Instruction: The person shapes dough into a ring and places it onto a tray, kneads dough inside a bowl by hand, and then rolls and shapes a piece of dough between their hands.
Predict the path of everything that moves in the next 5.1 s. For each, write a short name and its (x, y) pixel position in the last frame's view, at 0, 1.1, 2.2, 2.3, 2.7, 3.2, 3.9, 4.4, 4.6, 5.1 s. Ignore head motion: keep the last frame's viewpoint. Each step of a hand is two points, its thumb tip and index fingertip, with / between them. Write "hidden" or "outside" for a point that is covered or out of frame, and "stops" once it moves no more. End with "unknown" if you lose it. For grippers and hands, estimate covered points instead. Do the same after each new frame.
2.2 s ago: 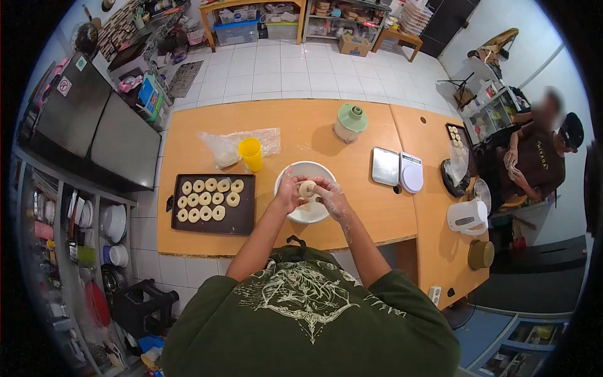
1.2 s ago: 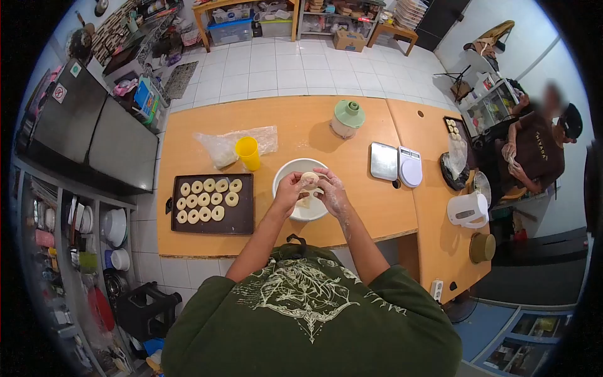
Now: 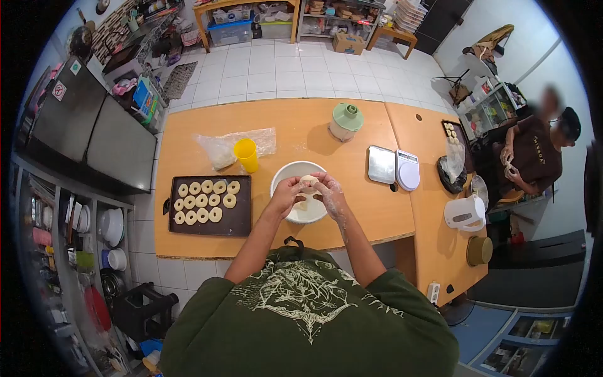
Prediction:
pale dough ring: (308, 183) (310, 181) (311, 184) (311, 183) (312, 184) (314, 181) (308, 183) (298, 185) (294, 184) (278, 182)
left hand: (307, 182)/(309, 180) (301, 175)/(303, 173) (303, 176)/(306, 175) (304, 176)/(306, 175) (304, 178)/(305, 177) (303, 176)/(306, 174) (298, 175)/(300, 175) (288, 178)/(290, 177) (284, 177)/(287, 177) (267, 178)/(272, 176)
right hand: (314, 180)/(312, 174) (319, 177)/(316, 178) (320, 177)/(318, 177) (321, 176)/(319, 179) (321, 177)/(319, 178) (323, 177)/(317, 173) (317, 179)/(313, 176) (307, 181)/(303, 177) (303, 178)/(300, 176) (286, 175)/(282, 173)

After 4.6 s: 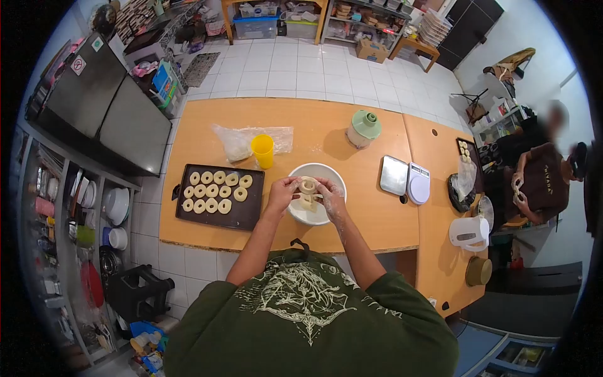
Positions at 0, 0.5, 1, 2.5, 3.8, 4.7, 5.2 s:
pale dough ring: (308, 185) (292, 181) (265, 189) (240, 211) stops
left hand: (299, 177)/(302, 177) (282, 176)/(287, 175) (251, 184)/(258, 182) (228, 205)/(233, 208) (228, 206)/(231, 206) (229, 201)/(235, 198) (289, 184)/(291, 182)
right hand: (318, 181)/(314, 178) (301, 175)/(297, 173) (272, 181)/(269, 180) (241, 204)/(240, 203) (240, 202)/(240, 198) (254, 190)/(251, 192) (302, 181)/(299, 180)

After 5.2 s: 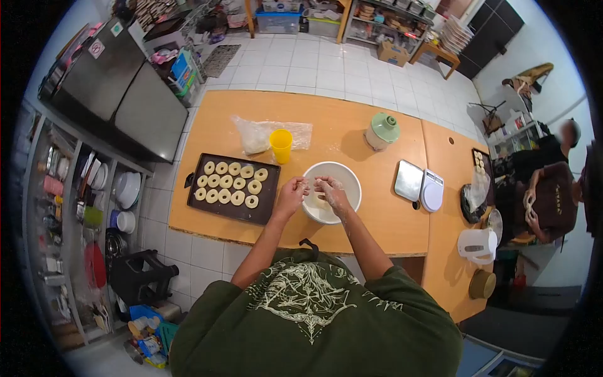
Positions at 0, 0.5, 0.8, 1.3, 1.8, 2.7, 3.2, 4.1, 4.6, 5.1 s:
left hand: (306, 180)/(308, 179) (323, 184)/(323, 177) (317, 181)/(314, 168) (310, 174)/(303, 178) stops
right hand: (318, 179)/(316, 177) (315, 199)/(313, 187) (317, 200)/(314, 185) (315, 200)/(316, 184) (317, 195)/(320, 182) (313, 186)/(318, 181) (320, 185)/(322, 180) (311, 203)/(312, 197) (312, 188)/(314, 185) (319, 190)/(320, 184)

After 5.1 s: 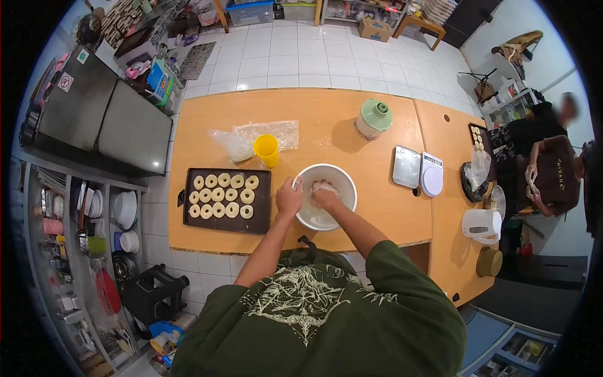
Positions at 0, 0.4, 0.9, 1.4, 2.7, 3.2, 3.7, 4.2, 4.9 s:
lump of dough: (319, 193) (316, 208) (315, 196) (319, 192) (317, 194) (320, 204) (319, 205) (319, 194) (317, 190)
right hand: (314, 191)/(315, 184) (310, 212)/(308, 201) (304, 194)/(308, 188) (309, 184)/(314, 179) (306, 195)/(308, 191) (309, 187)/(313, 177) (322, 213)/(325, 194) (307, 191)/(312, 182) (310, 183)/(313, 182)

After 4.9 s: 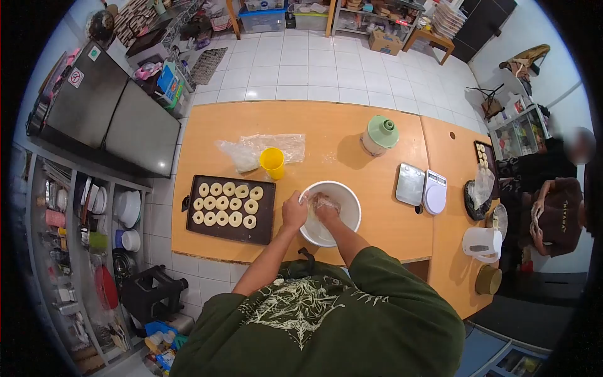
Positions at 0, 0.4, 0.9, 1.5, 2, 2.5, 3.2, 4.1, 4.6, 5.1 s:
right hand: (314, 198)/(317, 196) (316, 201)/(328, 191) (308, 222)/(321, 201) (312, 207)/(320, 193) (314, 201)/(322, 194) (318, 207)/(325, 194) (323, 210)/(321, 194) (319, 208)/(321, 201) (314, 222)/(315, 220) (312, 204)/(314, 213)

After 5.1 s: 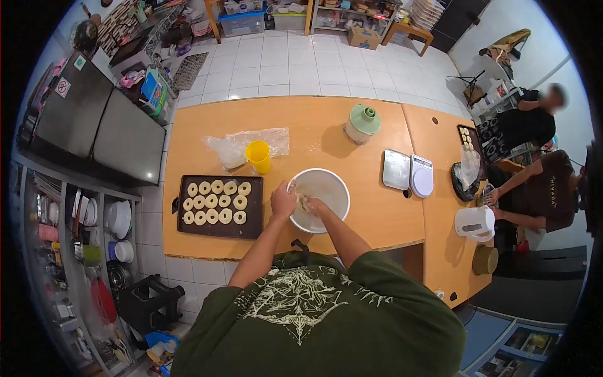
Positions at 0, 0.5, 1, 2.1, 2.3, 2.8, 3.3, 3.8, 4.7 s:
lump of dough: (303, 202) (305, 197) (306, 216) (306, 207) (305, 208) (313, 199) (308, 199) stops
right hand: (300, 195)/(303, 204) (302, 190)/(304, 188) (315, 214)/(317, 213) (317, 207)/(317, 201) (310, 212)/(314, 201) (311, 196)/(314, 185) (300, 200)/(303, 195) (299, 199)/(308, 186) (302, 204)/(306, 183)

